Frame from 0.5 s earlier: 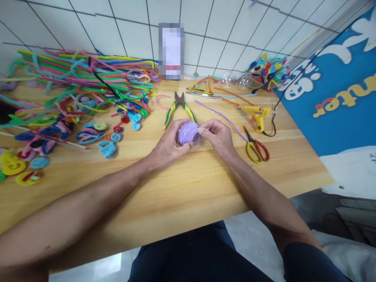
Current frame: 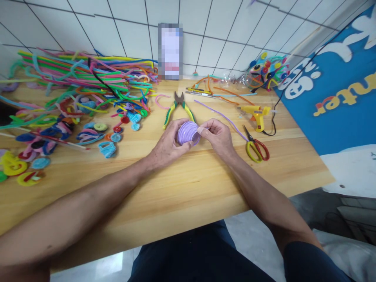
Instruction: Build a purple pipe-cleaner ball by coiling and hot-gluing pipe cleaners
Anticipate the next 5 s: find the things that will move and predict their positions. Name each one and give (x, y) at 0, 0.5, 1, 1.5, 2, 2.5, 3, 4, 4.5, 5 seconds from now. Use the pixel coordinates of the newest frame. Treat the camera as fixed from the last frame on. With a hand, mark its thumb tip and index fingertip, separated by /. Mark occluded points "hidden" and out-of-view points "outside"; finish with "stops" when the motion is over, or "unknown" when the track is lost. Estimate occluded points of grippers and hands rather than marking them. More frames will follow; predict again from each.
left hand: (193, 143)/(190, 122) (193, 143)/(190, 122) (192, 142)/(189, 122) (191, 140)/(190, 124) (191, 140)/(188, 122) (192, 138)/(188, 125) (190, 137)/(190, 125) (191, 135)/(184, 123) (186, 132)/(185, 124) (189, 136)/(184, 124)

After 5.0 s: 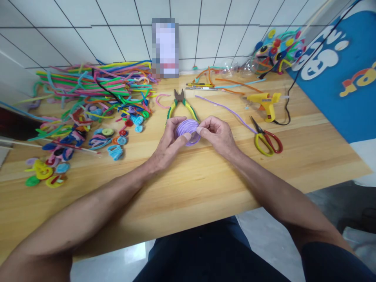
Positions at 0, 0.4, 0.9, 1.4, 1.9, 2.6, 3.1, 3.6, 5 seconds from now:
purple coiled pipe-cleaner ball: (189, 132) (189, 132) (189, 132) (191, 133) (195, 133) (205, 125) (206, 123) (205, 124) (201, 130)
left hand: (189, 134)/(185, 121) (180, 122)/(183, 128) (184, 126)/(185, 131) (181, 123)/(179, 130) (184, 123)/(182, 133) (179, 117)/(177, 124) (182, 118)/(178, 127) (179, 114)/(178, 128) (194, 138)/(192, 122)
right hand: (195, 129)/(200, 131) (197, 128)/(201, 130) (195, 129)/(200, 130) (197, 129)/(196, 120) (201, 129)/(196, 121) (211, 120)/(208, 111) (213, 118)/(209, 110) (211, 119)/(209, 111) (205, 126)/(201, 118)

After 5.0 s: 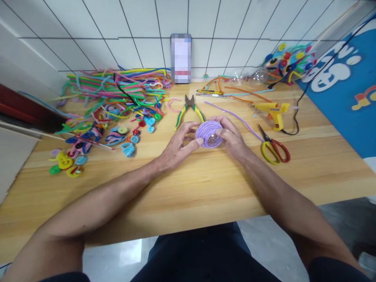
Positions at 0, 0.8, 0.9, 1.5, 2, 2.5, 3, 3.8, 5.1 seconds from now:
purple coiled pipe-cleaner ball: (209, 134) (206, 138) (206, 138) (206, 139) (200, 135) stops
left hand: (202, 141)/(201, 126) (207, 150)/(210, 123) (207, 150)/(211, 123) (207, 151)/(211, 124) (205, 146)/(201, 123) stops
right hand: (214, 131)/(210, 122) (209, 136)/(205, 128) (210, 136)/(205, 128) (209, 135)/(204, 128) (207, 132)/(211, 131) (207, 132)/(211, 133) stops

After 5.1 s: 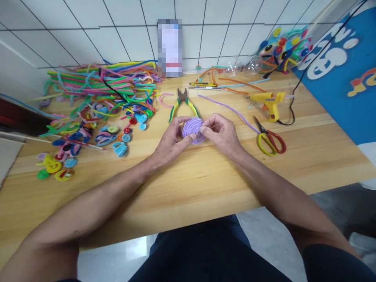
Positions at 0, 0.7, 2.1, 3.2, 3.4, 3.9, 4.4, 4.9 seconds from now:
right hand: (199, 129)/(204, 129) (197, 130)/(203, 129) (197, 132)/(201, 132) (250, 124)/(243, 137) (332, 130)/(312, 145) (265, 141)/(266, 144) (218, 125)/(216, 128) (210, 129)/(207, 125)

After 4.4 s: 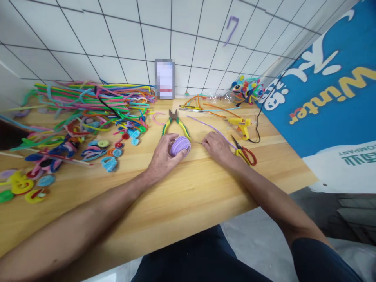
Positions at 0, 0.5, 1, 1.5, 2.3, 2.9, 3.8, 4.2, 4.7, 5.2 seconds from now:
right hand: (204, 142)/(202, 144) (198, 145)/(195, 142) (192, 148)/(187, 148) (194, 149)/(191, 153) (194, 148)/(191, 153) (194, 148)/(192, 152) (194, 150)/(190, 152) (194, 150)/(193, 152) (192, 152)/(186, 150) (190, 155)/(183, 150)

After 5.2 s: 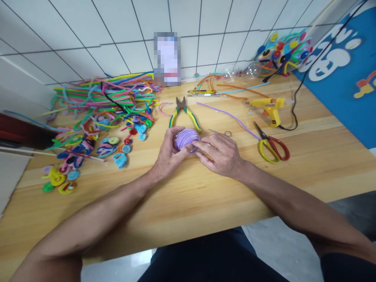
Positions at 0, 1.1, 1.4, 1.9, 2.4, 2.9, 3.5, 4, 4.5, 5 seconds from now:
left hand: (192, 145)/(183, 130) (193, 146)/(183, 130) (193, 146)/(183, 130) (192, 145)/(183, 130) (185, 142)/(183, 131) (191, 146)/(183, 129) (193, 148)/(184, 130) (191, 147)/(183, 130) stops

